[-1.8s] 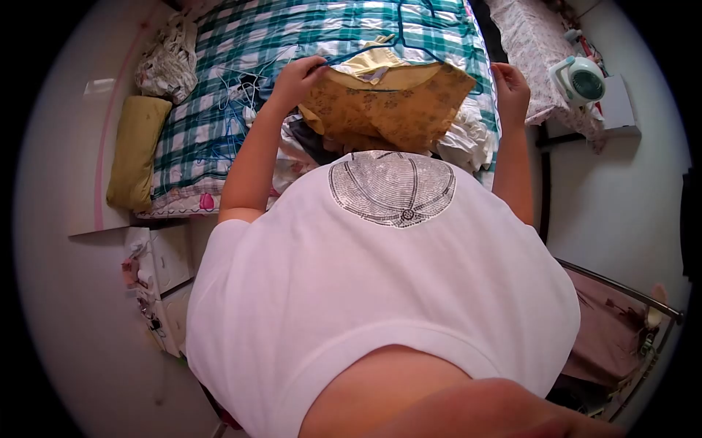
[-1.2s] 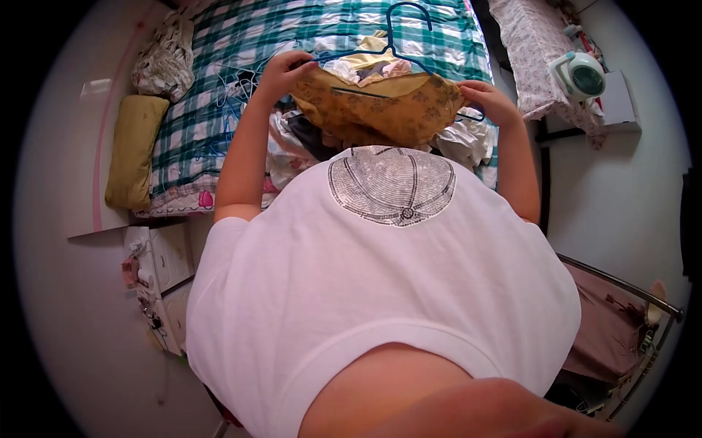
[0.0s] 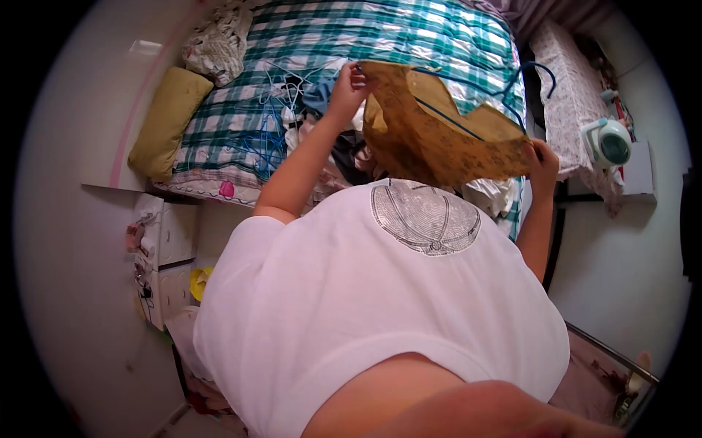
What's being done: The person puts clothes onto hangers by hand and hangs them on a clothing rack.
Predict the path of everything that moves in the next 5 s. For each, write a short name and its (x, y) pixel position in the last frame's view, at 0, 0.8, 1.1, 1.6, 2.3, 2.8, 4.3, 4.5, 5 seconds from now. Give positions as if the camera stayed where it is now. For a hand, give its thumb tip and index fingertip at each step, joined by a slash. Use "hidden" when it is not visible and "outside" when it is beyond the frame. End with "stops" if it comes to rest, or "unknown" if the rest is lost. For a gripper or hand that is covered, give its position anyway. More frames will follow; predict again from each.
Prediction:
yellow floral top: (433, 140) (451, 115) (440, 114) (419, 136) (423, 159) (407, 159) (449, 389) (453, 415) outside
blue plastic hanger: (499, 96) (549, 94) (552, 101) (503, 100) (483, 121) (442, 130) (506, 426) outside outside
left hand: (376, 82)/(361, 66) (409, 104)/(405, 88) (346, 93)/(341, 94) (365, 81)/(356, 63) (381, 105)/(384, 98) (379, 111)/(372, 114) (448, 434)/(454, 432) outside outside
right hand: (524, 144)/(526, 140) (548, 147)/(548, 145) (552, 153)/(551, 152) (521, 149)/(519, 147) (512, 163)/(511, 162) (489, 172)/(490, 174) outside outside outside

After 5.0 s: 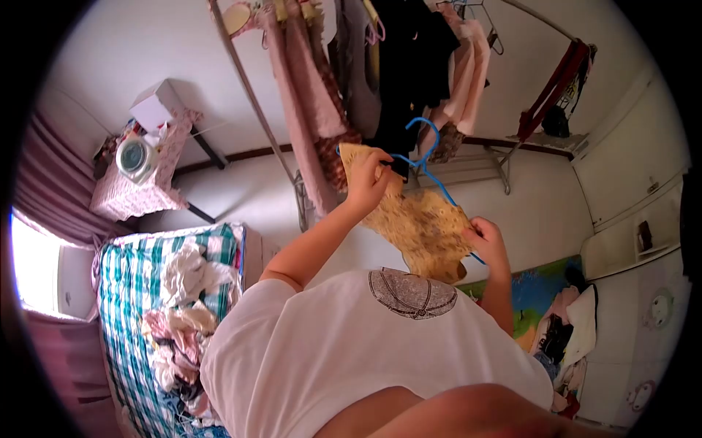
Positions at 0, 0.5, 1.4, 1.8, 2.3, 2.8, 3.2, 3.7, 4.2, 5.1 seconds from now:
yellow floral top: (417, 222) (450, 186) (516, 133) (507, 61) (487, 55) (485, 56) (486, 64) (486, 64) hidden hidden
blue plastic hanger: (421, 166) (469, 135) (524, 84) (517, 25) (489, 12) (487, 12) (486, 16) (486, 16) hidden hidden
left hand: (387, 168)/(389, 157) (420, 123)/(420, 126) (500, 76)/(504, 70) (506, 54)/(513, 41) (495, 53)/(500, 43) (490, 54)/(496, 40) (483, 87)/(483, 68) (429, 117)/(428, 96) (294, 293)/(263, 288) (193, 388)/(178, 395)
right hand: (464, 229)/(470, 232) (507, 187)/(510, 189) (546, 121)/(542, 119) (532, 66)/(528, 60) (505, 41)/(501, 39) (505, 52)/(500, 47) (482, 90)/(481, 73) (433, 124)/(430, 96) (297, 278)/(268, 254) (186, 358)/(160, 351)

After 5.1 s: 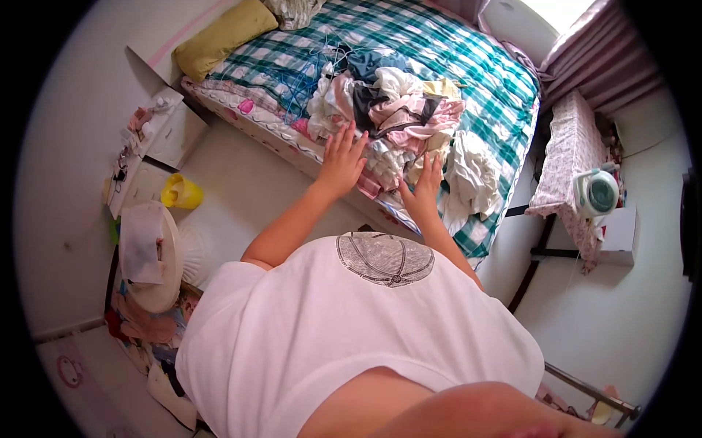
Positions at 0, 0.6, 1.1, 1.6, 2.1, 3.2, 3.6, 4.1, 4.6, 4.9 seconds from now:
pink shirt with dark sleeves: (400, 118) (400, 118) (400, 118) (404, 113) (411, 85) (403, 76) (404, 75) (411, 77) (421, 78) (416, 92)
left hand: (364, 160)/(366, 134) (377, 105)/(382, 86) (371, 99)/(377, 87) (376, 107)/(370, 99) (410, 67)/(414, 73) (378, 54)/(385, 52) (374, 46)/(380, 38) (362, 41)/(367, 42) (369, 37)/(370, 34) (366, 53)/(368, 51)
right hand: (402, 181)/(428, 155) (397, 123)/(417, 105) (395, 118)/(412, 108) (398, 129)/(413, 121) (407, 117)/(425, 107) (435, 69)/(438, 61) (449, 92)/(453, 79) (472, 87)/(468, 83) (493, 87)/(490, 83) (494, 98)/(491, 97)

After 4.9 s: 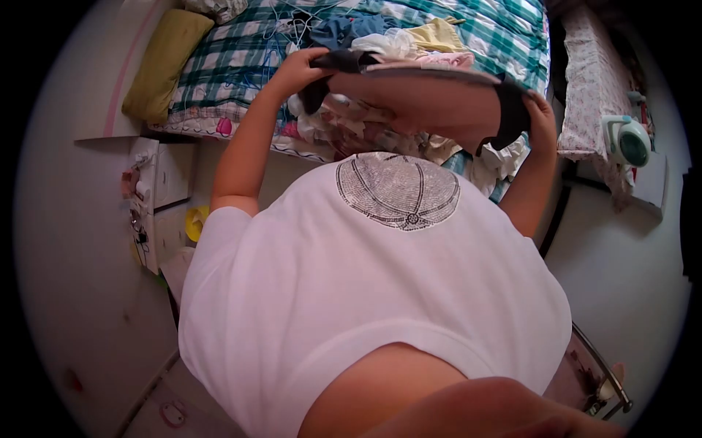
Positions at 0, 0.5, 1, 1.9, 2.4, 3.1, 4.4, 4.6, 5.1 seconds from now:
pink shirt with dark sleeves: (417, 104) (393, 112) (345, 92) (346, 100) (343, 94) (349, 95) (371, 99) (374, 103) (379, 110)
blue plastic hanger: hidden hidden hidden (275, 83) (274, 74) (299, 49) (383, 67) (391, 75) (402, 46)
left hand: (331, 70)/(332, 62) (316, 85)/(319, 82) (301, 73)/(305, 71) (297, 90)/(303, 93) (279, 95)/(272, 96) (304, 68)/(306, 66) (336, 58)/(341, 64) (344, 53)/(343, 54) (388, 91)/(405, 88)
right hand: (523, 96)/(518, 89) (476, 99)/(468, 96) (404, 72)/(404, 71) (391, 100)/(392, 102) (382, 92)/(383, 92) (403, 84)/(404, 84) (418, 70)/(427, 82) (429, 79)/(434, 89) (422, 71)/(422, 83)

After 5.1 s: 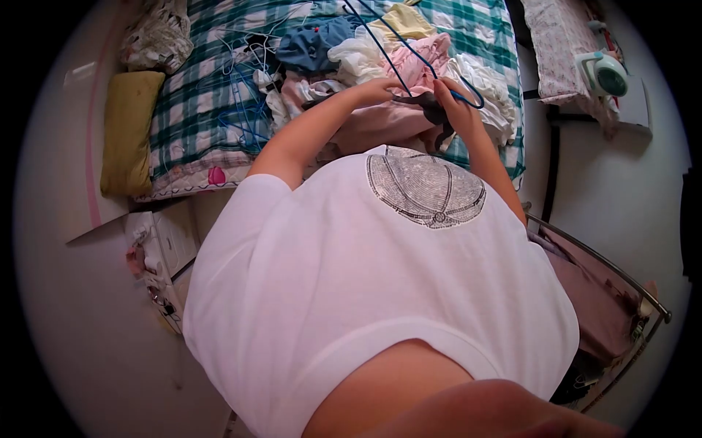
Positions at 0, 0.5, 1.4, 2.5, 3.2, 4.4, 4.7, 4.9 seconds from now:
pink shirt with dark sleeves: (389, 123) (409, 115) (375, 113) (382, 92) (372, 82) (368, 101) (376, 98) (376, 102)
blue plastic hanger: (415, 60) (455, 52) (438, 79) (453, 79) (438, 73) (438, 73) (450, 68) (450, 67)
left hand: (389, 98)/(404, 91) (364, 100)/(361, 92) (354, 87)/(351, 81) (347, 70)/(354, 68) (342, 32)/(343, 29) (360, 55)/(366, 56) (355, 45)/(363, 43) (364, 54)/(369, 51)
right hand: (439, 82)/(438, 92) (481, 82)/(477, 93) (478, 79)/(478, 85) (480, 70)/(476, 86) (461, 84)/(456, 94) (475, 68)/(468, 75) (488, 69)/(485, 77) (490, 69)/(492, 75)

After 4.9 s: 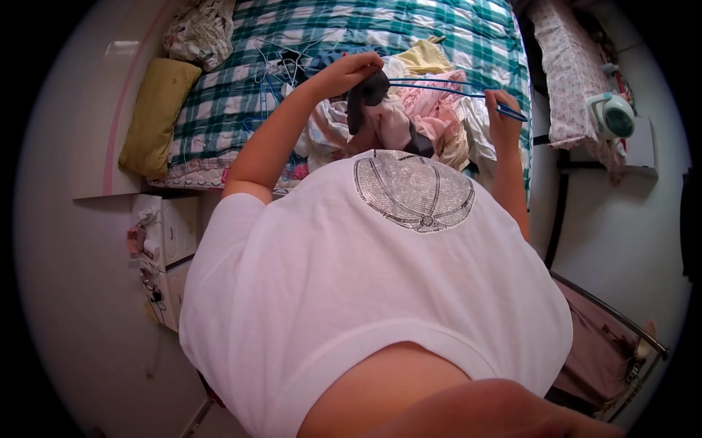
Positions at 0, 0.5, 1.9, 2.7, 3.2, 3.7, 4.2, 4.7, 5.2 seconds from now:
pink shirt with dark sleeves: (382, 115) (378, 120) (375, 111) (352, 110) (374, 121) (389, 122) (391, 123) (393, 119) (387, 126)
blue plastic hanger: (450, 88) (444, 101) (438, 63) (357, 45) (374, 94) (386, 71) (395, 74) (388, 70) (383, 70)
left hand: (376, 71)/(381, 69) (377, 74)/(383, 75) (393, 67)/(388, 64) (310, 56)/(309, 52) (329, 94)/(324, 88) (346, 81)/(342, 78) (357, 83)/(351, 82) (350, 78)/(347, 76) (343, 79)/(338, 77)
right hand: (487, 92)/(490, 99) (475, 100)/(476, 104) (443, 80)/(453, 77) (412, 137)/(415, 128) (451, 121)/(449, 113) (461, 117)/(461, 113) (470, 104)/(470, 97) (476, 105)/(479, 95) (470, 119)/(471, 114)

